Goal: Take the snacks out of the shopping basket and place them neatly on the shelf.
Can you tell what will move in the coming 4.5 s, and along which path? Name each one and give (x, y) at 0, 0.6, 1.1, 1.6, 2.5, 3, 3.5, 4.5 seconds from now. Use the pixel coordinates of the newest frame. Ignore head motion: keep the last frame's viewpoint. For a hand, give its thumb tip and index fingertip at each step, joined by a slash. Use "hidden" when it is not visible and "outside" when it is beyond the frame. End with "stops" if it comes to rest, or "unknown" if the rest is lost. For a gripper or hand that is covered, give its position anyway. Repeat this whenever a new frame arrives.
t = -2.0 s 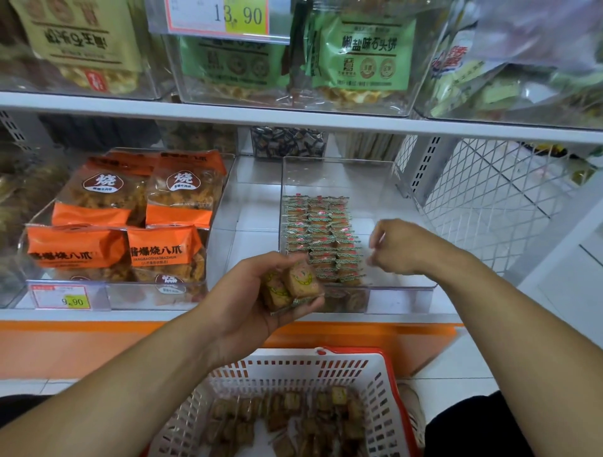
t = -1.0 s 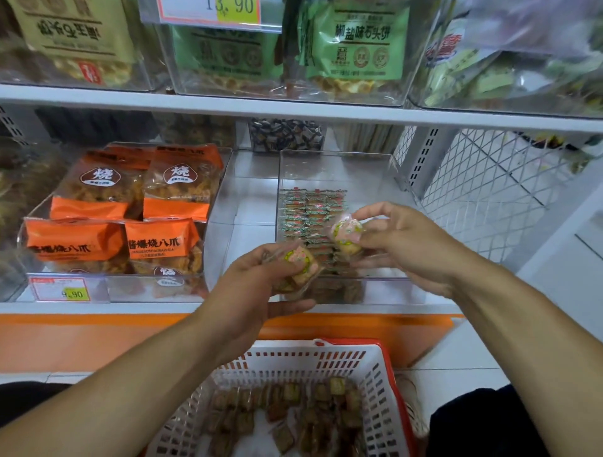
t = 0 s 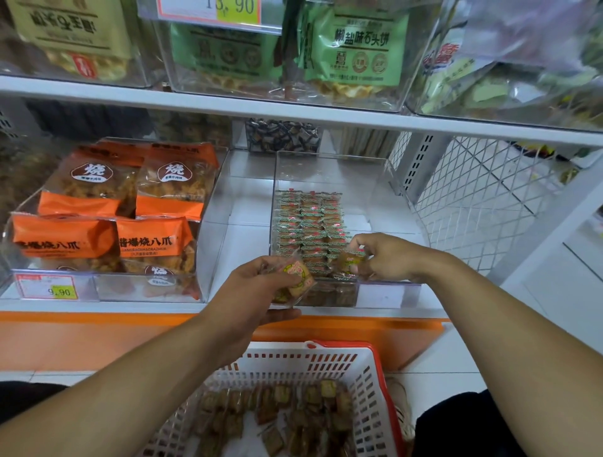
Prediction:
small wrapped brown snack: (295, 280) (298, 282) (298, 281) (297, 282) (298, 267) (294, 266) (358, 205) (350, 208)
left hand: (297, 275)/(300, 263) (302, 277)/(303, 265) (301, 278)/(302, 266) (302, 278)/(302, 264) (276, 274)/(302, 243) (275, 241)/(308, 255) (347, 261)/(350, 226) (340, 304)/(344, 262)
right hand: (353, 269)/(349, 261) (344, 262)/(342, 248) (333, 255)/(347, 254) (332, 259)/(353, 265) (308, 275)/(301, 247) (293, 282)/(286, 232) (356, 215)/(357, 202) (357, 213)/(361, 194)

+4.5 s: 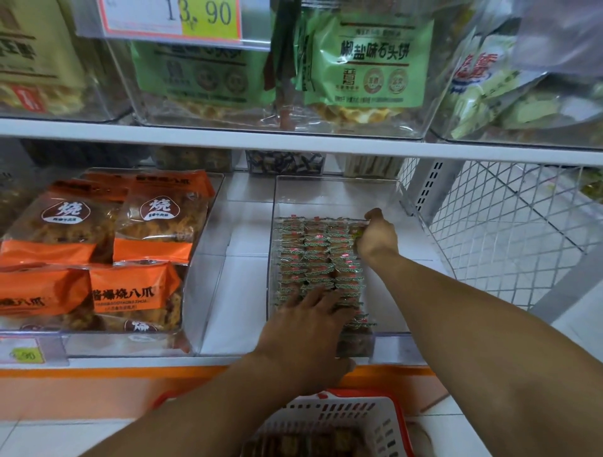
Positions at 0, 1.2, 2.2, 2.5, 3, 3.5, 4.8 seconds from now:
handful of wrapped brown snacks: hidden hidden outside outside outside outside (255, 372)
left hand: (354, 357)/(357, 303) (346, 353)/(350, 304) outside outside outside outside (282, 345)/(291, 396)
right hand: (368, 240)/(371, 218) (373, 304)/(356, 299) outside outside outside outside (294, 357)/(290, 311)

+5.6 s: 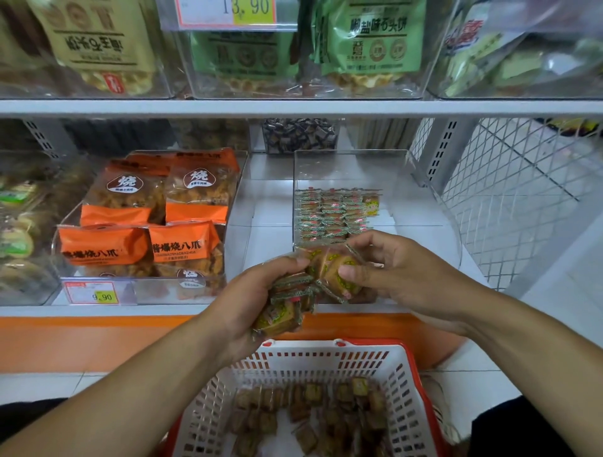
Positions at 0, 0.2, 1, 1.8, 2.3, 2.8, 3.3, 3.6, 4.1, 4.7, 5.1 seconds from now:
handful of wrapped brown snacks: (285, 302) (282, 305) (307, 252) (345, 252) (349, 254) (347, 252) (344, 254) (345, 253) (326, 240) (299, 261) (301, 238)
wrapped brown snacks with yellow label: (339, 271) (339, 282) (352, 225) (376, 204) (374, 207) (372, 207) (373, 205) (373, 205) hidden hidden hidden
left hand: (311, 265)/(325, 264) (312, 267)/(326, 277) (323, 213)/(339, 223) (359, 213)/(362, 223) (358, 216)/(362, 226) (358, 216)/(365, 220) (356, 217)/(364, 228) (357, 215)/(367, 227) (312, 176)/(346, 205) (313, 265)/(333, 232) (307, 222)/(305, 226)
right hand: (346, 272)/(337, 254) (345, 293)/(330, 236) (345, 241)/(339, 211) (367, 216)/(383, 195) (374, 218)/(375, 199) (377, 216)/(387, 189) (375, 215)/(380, 190) (383, 221)/(386, 187) (330, 210)/(324, 197) (324, 235)/(311, 212) (331, 214)/(322, 203)

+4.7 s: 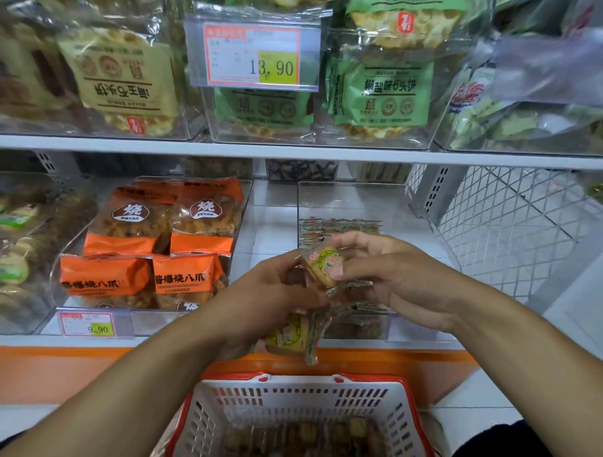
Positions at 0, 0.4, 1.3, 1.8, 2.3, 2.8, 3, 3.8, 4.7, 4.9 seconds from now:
handful of wrapped brown snacks: (307, 302) (310, 278) (311, 275) (286, 286) (287, 257) (284, 248) (292, 251) (384, 261) (377, 265) (376, 271)
left hand: (321, 305)/(341, 272) (317, 262)/(312, 264) (308, 246)/(329, 257) (243, 220)/(261, 237) (258, 245)/(260, 228) (257, 230)/(254, 218) (264, 235)/(267, 227) (366, 340)/(371, 288) (365, 357)/(368, 291) (347, 346)/(356, 328)
right hand: (332, 274)/(319, 249) (340, 255)/(329, 241) (339, 261)/(318, 244) (297, 303)/(275, 283) (303, 263)/(291, 248) (302, 266)/(280, 249) (304, 263)/(283, 244) (384, 276)/(389, 247) (381, 266)/(391, 233) (371, 237)/(357, 216)

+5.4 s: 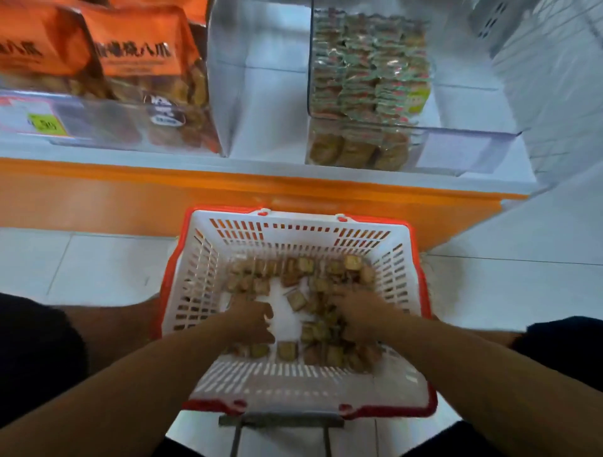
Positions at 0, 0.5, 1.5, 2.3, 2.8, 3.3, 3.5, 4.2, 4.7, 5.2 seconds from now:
handful of wrapped brown snacks: hidden (305, 341) (291, 262) (319, 64) (324, 105) (340, 88) (320, 73) (330, 52) (327, 31) (328, 38)
left hand: (275, 336)/(269, 315) (286, 360)/(287, 324) (287, 264)/(299, 263) (307, 20)/(342, 64) (327, 36)/(339, 103) (347, 101)/(345, 36) (318, 39)/(301, 28) (329, 30)/(328, 66) (320, 46)/(321, 46) (302, 2)/(333, 1)
right hand: (347, 336)/(333, 301) (325, 335)/(306, 316) (289, 270)/(296, 257) (330, 45)/(342, 28) (319, 101)/(308, 47) (323, 49)/(309, 84) (328, 42)/(306, 72) (345, 77)/(328, 4) (357, 50)/(332, 21) (393, 61)/outside

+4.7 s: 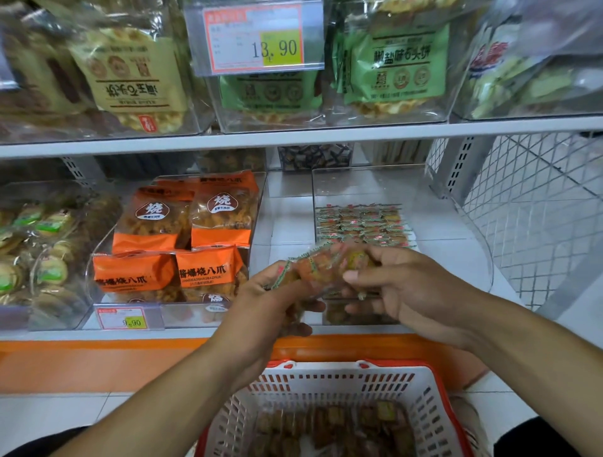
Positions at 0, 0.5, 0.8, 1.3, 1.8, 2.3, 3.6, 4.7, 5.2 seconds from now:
handful of wrapped brown snacks: (325, 269) (326, 281) (314, 282) (326, 285) (333, 276) (324, 281) (337, 306) (407, 270) (401, 266)
left hand: (322, 287)/(323, 271) (308, 271)/(326, 263) (314, 287)/(310, 259) (329, 312)/(329, 278) (323, 297)/(317, 270) (329, 303)/(324, 260) (324, 227)/(344, 252) (390, 343)/(385, 281) (365, 342)/(377, 292)
right hand: (345, 279)/(327, 258) (369, 280)/(338, 254) (341, 323)/(330, 276) (347, 289)/(331, 256) (360, 273)/(351, 234) (343, 268)/(326, 280) (344, 318)/(312, 287) (421, 280)/(420, 226) (415, 274)/(402, 221)

